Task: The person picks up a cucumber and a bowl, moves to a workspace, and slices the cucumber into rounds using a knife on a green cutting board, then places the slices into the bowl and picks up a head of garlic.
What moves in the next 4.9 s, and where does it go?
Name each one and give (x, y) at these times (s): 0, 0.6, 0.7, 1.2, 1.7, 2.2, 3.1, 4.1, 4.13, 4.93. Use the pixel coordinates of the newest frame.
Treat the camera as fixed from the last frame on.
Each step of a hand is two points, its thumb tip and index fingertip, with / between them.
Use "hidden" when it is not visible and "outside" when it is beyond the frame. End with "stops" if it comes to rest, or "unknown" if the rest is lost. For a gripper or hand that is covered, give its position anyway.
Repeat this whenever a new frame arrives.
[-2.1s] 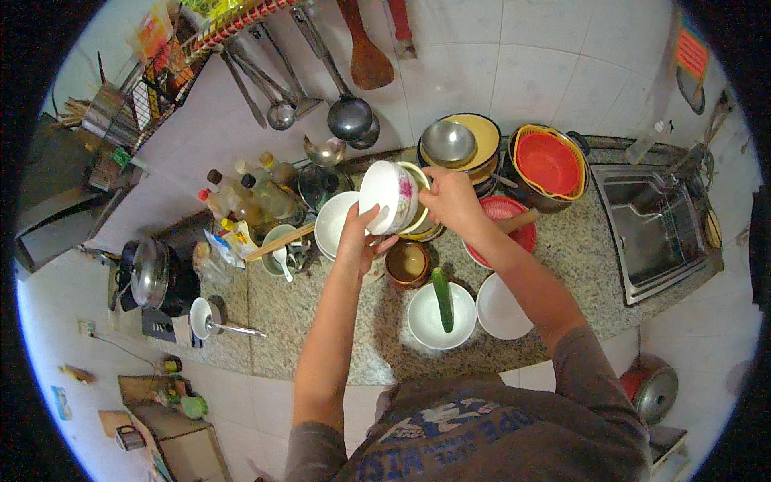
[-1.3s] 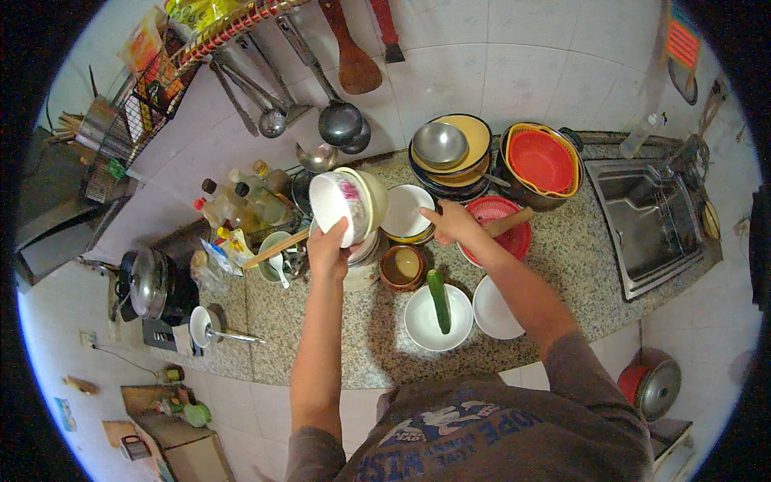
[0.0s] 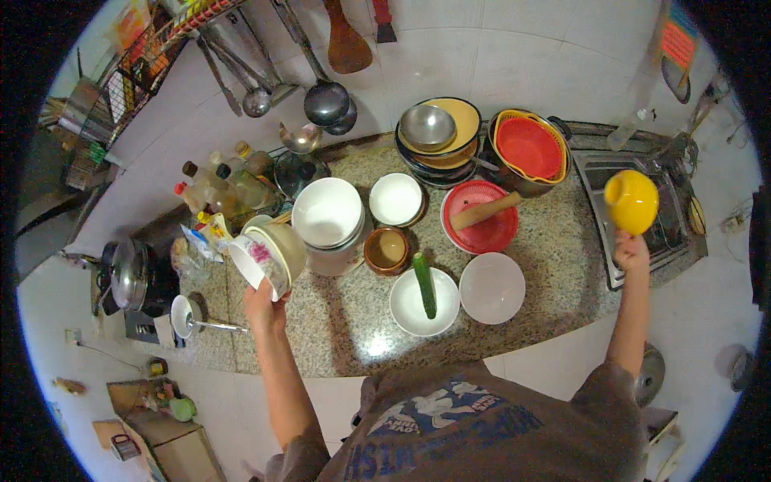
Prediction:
stack of bowls with floral bowl on top: (267, 258) (262, 293) (258, 303) (264, 305) (288, 281) (315, 259) (377, 190) (371, 197) (372, 197) (390, 197)
yellow bowl with white inside: (631, 201) (335, 199) (325, 205) stops
white bowl with dark rim: (395, 199) (395, 199) (395, 199) (395, 199) (396, 199) (421, 191) (591, 223) (611, 193) (609, 193) (454, 237)
left hand: (264, 274)/(264, 270) (261, 306)/(259, 298) (257, 313)/(254, 305) (263, 316)/(264, 311) (284, 294)/(284, 289) (309, 269)/(305, 263) (367, 207)/(363, 207) (368, 207)/(356, 209) (370, 207)/(357, 210) (406, 259)/(388, 233)
right hand: (627, 224)/(624, 222) (369, 197)/(369, 166) (357, 200)/(356, 171) (351, 205)/(359, 170) (411, 201)/(433, 183) (442, 204)/(439, 184) (595, 246)/(588, 244) (608, 216)/(602, 212) (607, 214)/(604, 207) (490, 213)/(476, 179)

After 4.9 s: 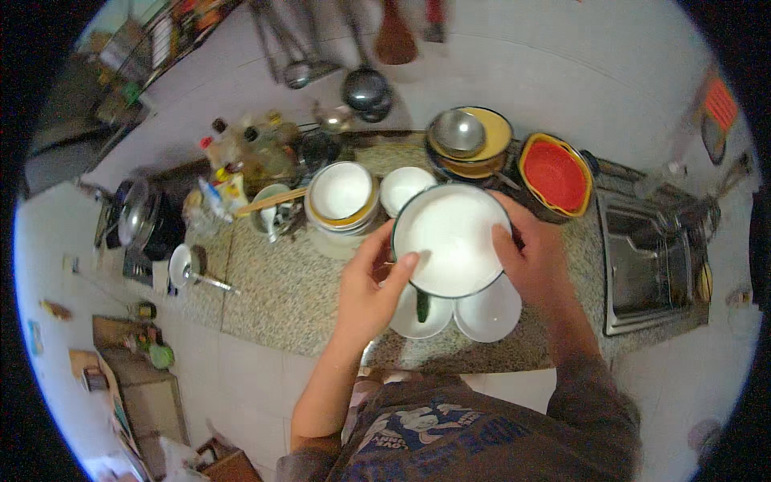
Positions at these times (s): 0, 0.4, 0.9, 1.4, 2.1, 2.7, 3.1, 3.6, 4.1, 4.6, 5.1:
white bowl with dark rim: (452, 240) (304, 343) (248, 390) (217, 387) (220, 365) (214, 371) (191, 361) (153, 402) (132, 408) (127, 412) (121, 396)
long cucumber piece: (423, 306) (423, 306) (423, 306) (423, 306) (379, 292) (446, 281) hidden hidden hidden hidden hidden
left hand: (406, 254)/(395, 226) (278, 339)/(276, 332) (234, 404)/(242, 381) (203, 404)/(213, 389) (203, 383)/(215, 365) (201, 389)/(210, 373) (183, 387)/(187, 368) (156, 423)/(157, 407) (136, 423)/(135, 414) (130, 418)/(132, 419) (121, 417)/(122, 413)
right hand: (498, 228)/(492, 192) (330, 334)/(324, 305) (254, 390)/(251, 369) (437, 250)/(457, 248) (357, 307)/(359, 284) (433, 257)/(452, 252) (359, 231)/(368, 220) (141, 392)/(143, 376) (130, 403)/(124, 390) (122, 408)/(119, 401) (117, 391)/(121, 389)

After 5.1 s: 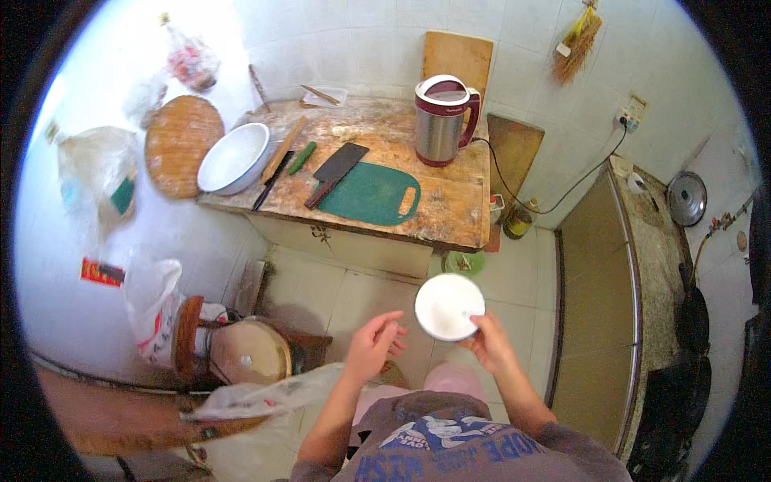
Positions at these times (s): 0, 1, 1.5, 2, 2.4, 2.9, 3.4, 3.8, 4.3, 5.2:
white bowl with dark rim: (449, 306) (450, 209) (442, 189) stops
short cucumber piece: (302, 158) (302, 158) (312, 157) (367, 189) (366, 194) stops
cleaver: (339, 166) (339, 166) (339, 166) (337, 171) (337, 172) (366, 180) (366, 179) (361, 181) (358, 172) (348, 191)
cucumber end slice: hidden hidden hidden hidden hidden hidden (319, 122) (319, 122) (319, 122) (341, 118)
left hand: (393, 324)/(399, 314) (308, 186)/(306, 180) (316, 166)/(312, 173) (336, 202)/(332, 182) (329, 203)/(325, 184) (339, 214)/(337, 204) (340, 214)/(337, 203) (339, 213)/(335, 209) (329, 207)/(328, 194) (308, 207)/(320, 189)
right hand: (470, 312)/(466, 302) (460, 217)/(462, 217) (445, 198)/(450, 199) (370, 204)/(377, 191) (358, 207)/(364, 192) (366, 208)/(368, 198) (367, 207)/(370, 198) (364, 205)/(369, 198) (375, 178)/(380, 175) (357, 158)/(361, 154)

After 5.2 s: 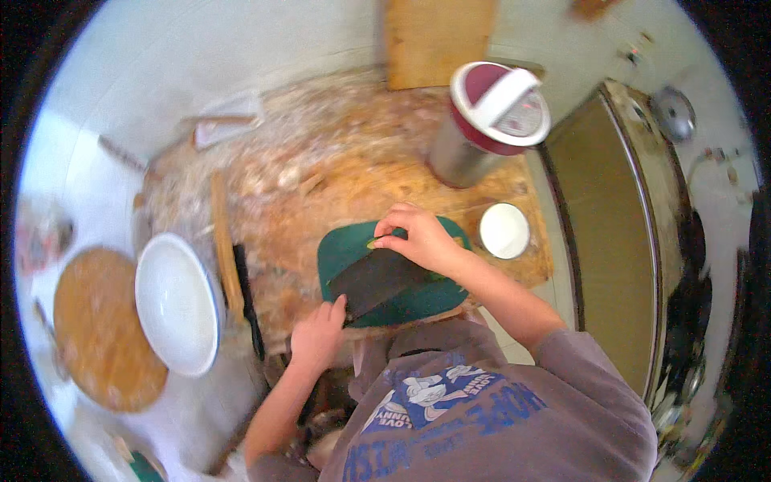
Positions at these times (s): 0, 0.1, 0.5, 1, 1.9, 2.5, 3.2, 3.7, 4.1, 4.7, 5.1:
cleaver: (377, 278) (365, 255) (322, 231) (325, 250) (382, 254) (400, 250) (388, 245) (392, 244) (396, 249) (387, 241) (396, 247)
cucumber end slice: (372, 243) (471, 210) (578, 227) (546, 227) hidden hidden hidden hidden hidden hidden hidden
left hand: (338, 329)/(340, 298) (333, 320)/(328, 294) (332, 295)/(321, 291) (338, 308)/(331, 307) (384, 316)/(372, 318) (393, 314)/(381, 315) (385, 307)/(373, 313) (387, 307)/(374, 311) (389, 311)/(376, 314) (385, 299)/(372, 304) (388, 310)/(376, 313)
right hand: (384, 244)/(386, 234) (461, 216)/(462, 208) (560, 230)/(561, 232) (525, 231)/(527, 231) (420, 277)/(419, 267) (398, 276)/(392, 261) stops

